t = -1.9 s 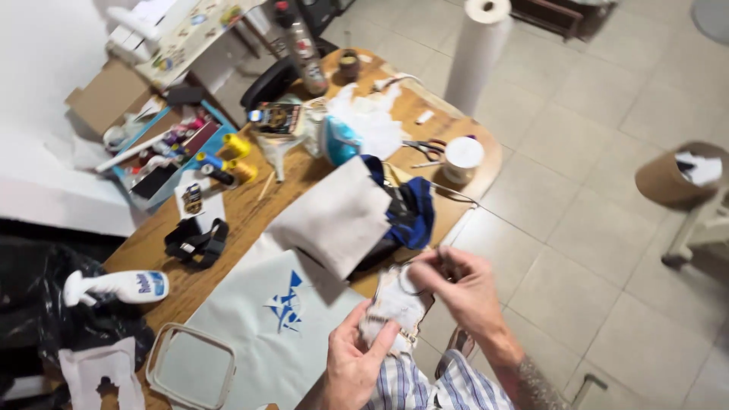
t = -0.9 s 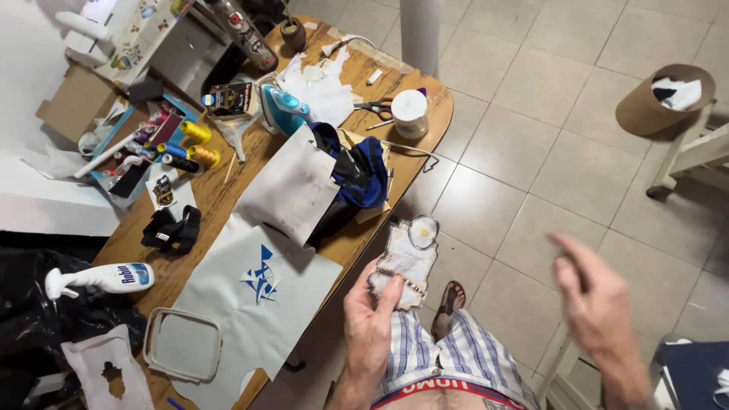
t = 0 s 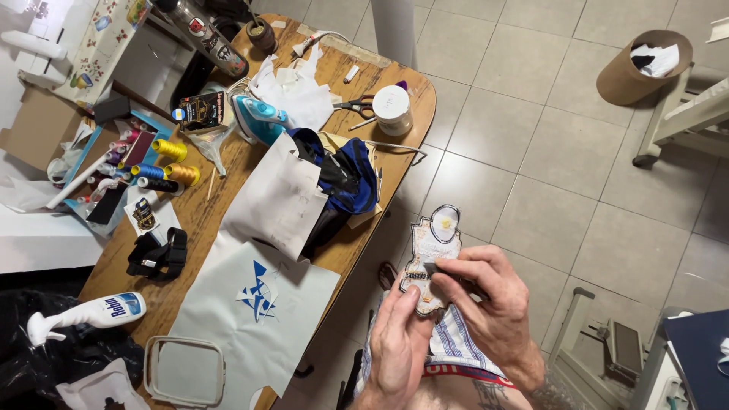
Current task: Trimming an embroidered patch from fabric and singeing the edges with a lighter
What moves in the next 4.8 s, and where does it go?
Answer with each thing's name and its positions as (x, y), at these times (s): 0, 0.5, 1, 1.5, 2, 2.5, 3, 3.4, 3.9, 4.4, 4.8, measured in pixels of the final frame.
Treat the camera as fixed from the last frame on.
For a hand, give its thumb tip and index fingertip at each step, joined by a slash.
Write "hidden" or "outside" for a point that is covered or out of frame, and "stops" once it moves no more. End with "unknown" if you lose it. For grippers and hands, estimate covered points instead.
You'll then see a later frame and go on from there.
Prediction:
embroidered patch: (433, 260) (433, 255) (433, 254) (436, 257) (438, 285) (439, 286) (431, 294) (426, 299) (431, 303) (431, 302) (424, 300)
small metal thread snips: (460, 282) (449, 291) (451, 295) (495, 259) (471, 284) (472, 276) (502, 282) (486, 294) (472, 289) (512, 288) (500, 292)
left hand: (413, 288)/(428, 257) (417, 299)/(422, 264) (416, 301)/(424, 271) (416, 301)/(413, 275) (421, 292)/(439, 264) (424, 303)/(434, 268) (404, 295)/(415, 269) (400, 299)/(413, 272) (406, 307)/(414, 279) (406, 306)/(411, 280) (399, 300)/(405, 274)
right hand: (443, 277)/(447, 261) (432, 295)/(436, 270) (435, 299)/(440, 272) (491, 264)/(486, 265) (449, 292)/(453, 262) (451, 279)/(451, 255) (478, 286)/(486, 260) (460, 296)/(466, 269) (453, 287)/(460, 265) (480, 272)/(479, 259) (477, 293)/(485, 269)

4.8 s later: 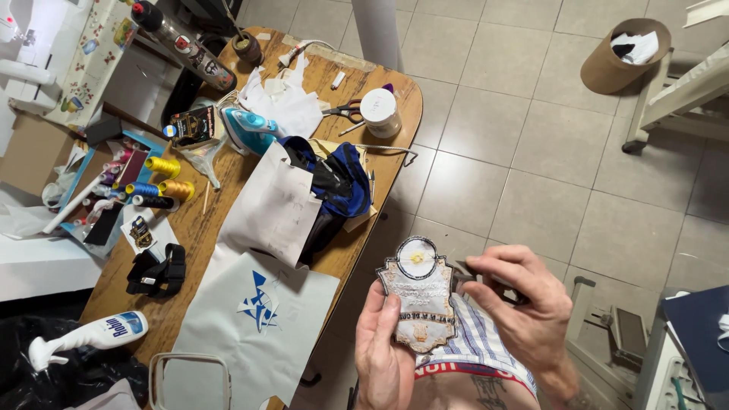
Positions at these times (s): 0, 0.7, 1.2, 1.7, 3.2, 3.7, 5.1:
embroidered patch: (418, 296) (423, 296) (416, 292) (417, 293) (415, 287) stops
small metal thread snips: (490, 282) (509, 276) (492, 278) (472, 282) (459, 306) (450, 318) (507, 205)
right hand: (467, 285)/(474, 261) (472, 263)/(468, 251) (471, 281)/(469, 261) (455, 287)/(455, 266) (431, 322)/(437, 277) (442, 325)/(440, 312) (476, 203)/(465, 213)

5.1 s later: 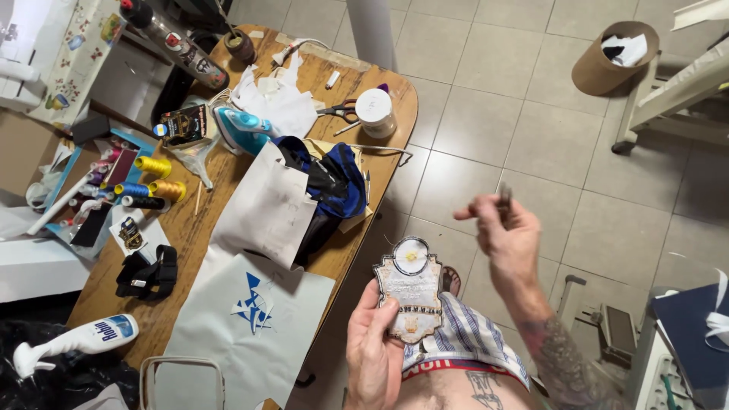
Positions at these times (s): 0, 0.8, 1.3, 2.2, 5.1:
embroidered patch: (410, 290) (385, 267) (360, 274) (228, 344) (328, 171)
small metal thread snips: (505, 207) (496, 248) (431, 283) (421, 245) hidden
left hand: (394, 299)/(400, 269) (385, 293)/(388, 275) (360, 303)/(366, 286) (231, 360)/(226, 352) (326, 182)/(329, 179)
right hand: (474, 205)/(463, 215) (477, 248)/(459, 251) (425, 297)/(432, 268) (422, 250)/(417, 238) (340, 72)/(328, 62)

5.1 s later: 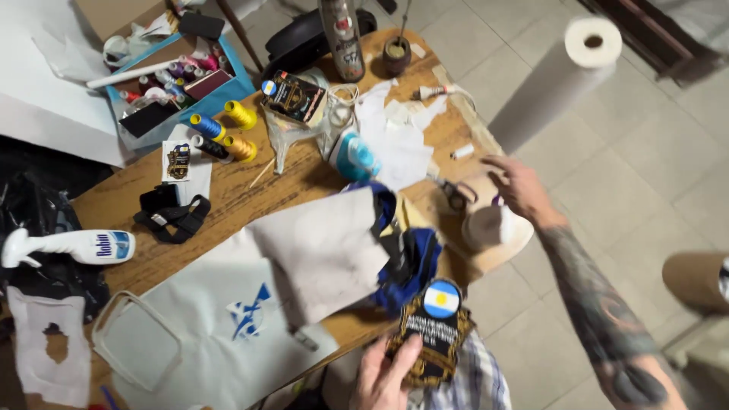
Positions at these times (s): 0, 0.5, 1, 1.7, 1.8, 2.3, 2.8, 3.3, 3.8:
embroidered patch: (431, 333) (477, 291) (531, 242) outside outside outside outside outside outside
small white lighter: (461, 151) (494, 151) (539, 151) outside outside outside outside outside outside
right hand: (488, 183)/(482, 162) (453, 159)/(453, 161) (540, 141)/(529, 144) outside outside outside outside outside outside

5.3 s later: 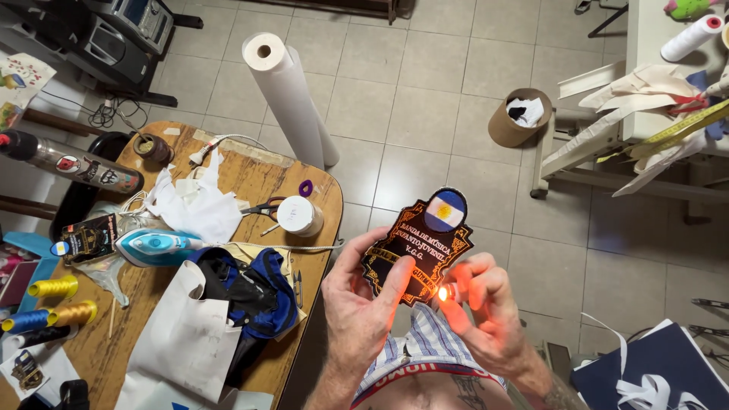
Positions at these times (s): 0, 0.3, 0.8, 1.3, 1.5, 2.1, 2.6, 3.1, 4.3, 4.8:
embroidered patch: (418, 247) (419, 246) (417, 244) (408, 248) (393, 245) (394, 247) (396, 253) (388, 257) (375, 247) (381, 253)
small white lighter: (452, 293) (453, 279) (468, 259) (478, 258) (471, 283) (449, 281) (454, 274) (474, 262) (450, 270) (452, 263)
left hand: (408, 261)/(394, 231) (408, 260)/(394, 232) (407, 259)/(391, 230) (397, 253)/(375, 229) (380, 242)/(367, 230) (382, 238)/(382, 237) (385, 246)/(382, 243) (370, 255)/(371, 243) (363, 228)/(358, 220) (369, 233)/(365, 231)
right hand: (446, 302)/(473, 307) (450, 293)/(476, 296) (465, 272)/(490, 282) (474, 270)/(499, 280) (459, 287)/(490, 297) (444, 291)/(468, 304) (444, 288)/(471, 296) (467, 273)/(494, 284) (443, 281)/(469, 291) (446, 275)/(472, 280)

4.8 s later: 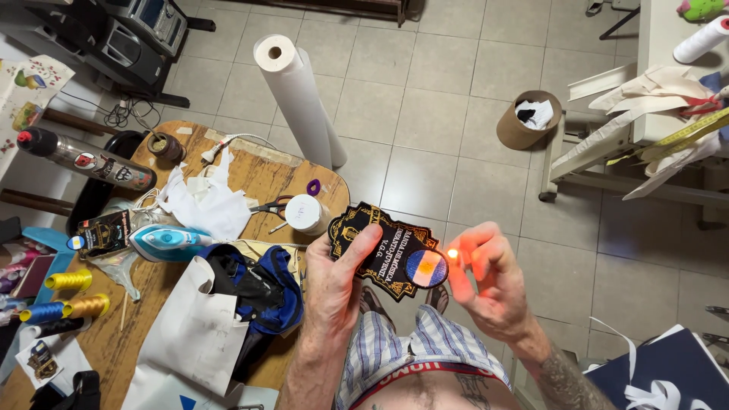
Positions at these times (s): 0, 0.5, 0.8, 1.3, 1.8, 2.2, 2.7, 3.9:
embroidered patch: (387, 249) (403, 232) (380, 233) (382, 231) (388, 234) (393, 239) stops
small white lighter: (458, 261) (478, 277) (490, 253) (457, 287) (444, 289) (448, 272) (471, 283) (466, 287)
left hand: (376, 229)/(372, 228) (402, 248)/(399, 245) (394, 251)/(389, 265) (399, 256)/(395, 255) (401, 258)/(401, 250) (401, 259)/(403, 251) (396, 252)/(402, 252) (395, 270)/(386, 259)
right hand: (451, 272)/(477, 278) (441, 263)/(439, 259) (499, 240)/(469, 229) (452, 295)/(483, 295) (439, 295)/(467, 299) (442, 280)/(470, 283) (441, 303)/(458, 269) (455, 293)/(482, 298)

